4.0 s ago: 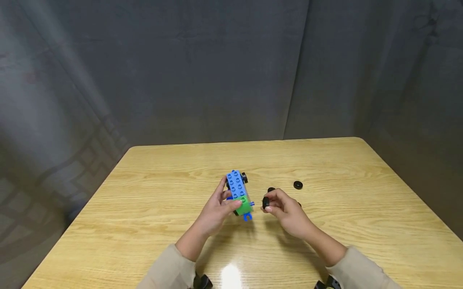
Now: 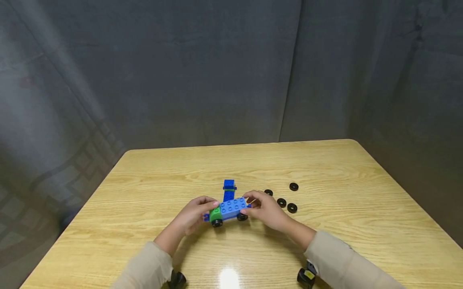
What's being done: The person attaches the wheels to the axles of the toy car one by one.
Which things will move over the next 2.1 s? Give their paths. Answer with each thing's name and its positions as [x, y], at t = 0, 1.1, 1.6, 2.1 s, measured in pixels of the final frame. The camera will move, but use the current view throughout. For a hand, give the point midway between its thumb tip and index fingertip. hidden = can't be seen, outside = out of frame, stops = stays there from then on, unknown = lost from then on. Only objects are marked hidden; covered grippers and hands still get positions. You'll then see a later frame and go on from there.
light blue and green toy car: [229, 210] [195, 201] [189, 201] [190, 202]
black toy wheel: [217, 222] [184, 206] [178, 201] [178, 201]
left hand: [220, 205] [193, 191] [188, 190] [188, 187]
right hand: [243, 206] [205, 205] [196, 209] [197, 211]

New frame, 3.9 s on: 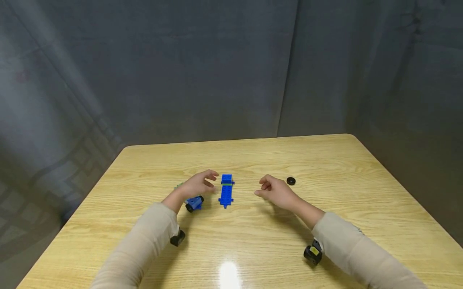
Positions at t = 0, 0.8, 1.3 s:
left hand: [220, 183] [227, 190] [231, 190]
right hand: [260, 189] [288, 194] [290, 202]

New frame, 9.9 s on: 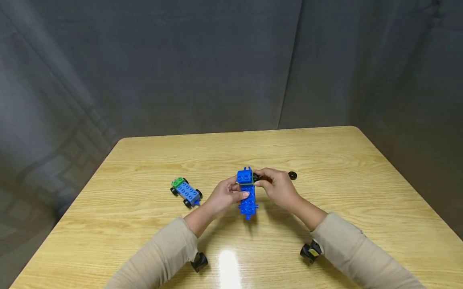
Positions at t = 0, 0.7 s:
left hand: [251, 185] [241, 180]
right hand: [257, 178] [269, 176]

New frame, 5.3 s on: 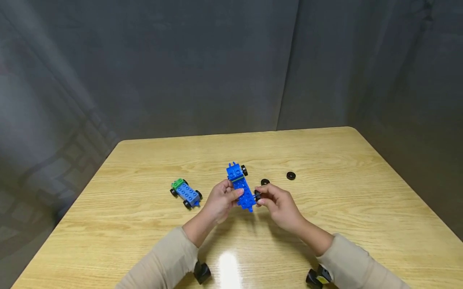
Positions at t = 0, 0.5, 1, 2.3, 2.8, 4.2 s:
dark blue toy car: [241, 187] [244, 187] [246, 189] [251, 196] [252, 199] [249, 197]
black toy wheel: [245, 170] [248, 170] [248, 172] [239, 185] [239, 194] [237, 200]
black toy wheel: [258, 195] [259, 196] [261, 197] [264, 187] [263, 185] [247, 179]
left hand: [245, 191] [249, 191] [249, 186] [244, 192] [248, 201] [247, 205]
right hand: [259, 198] [260, 198] [262, 198] [268, 187] [266, 183] [274, 179]

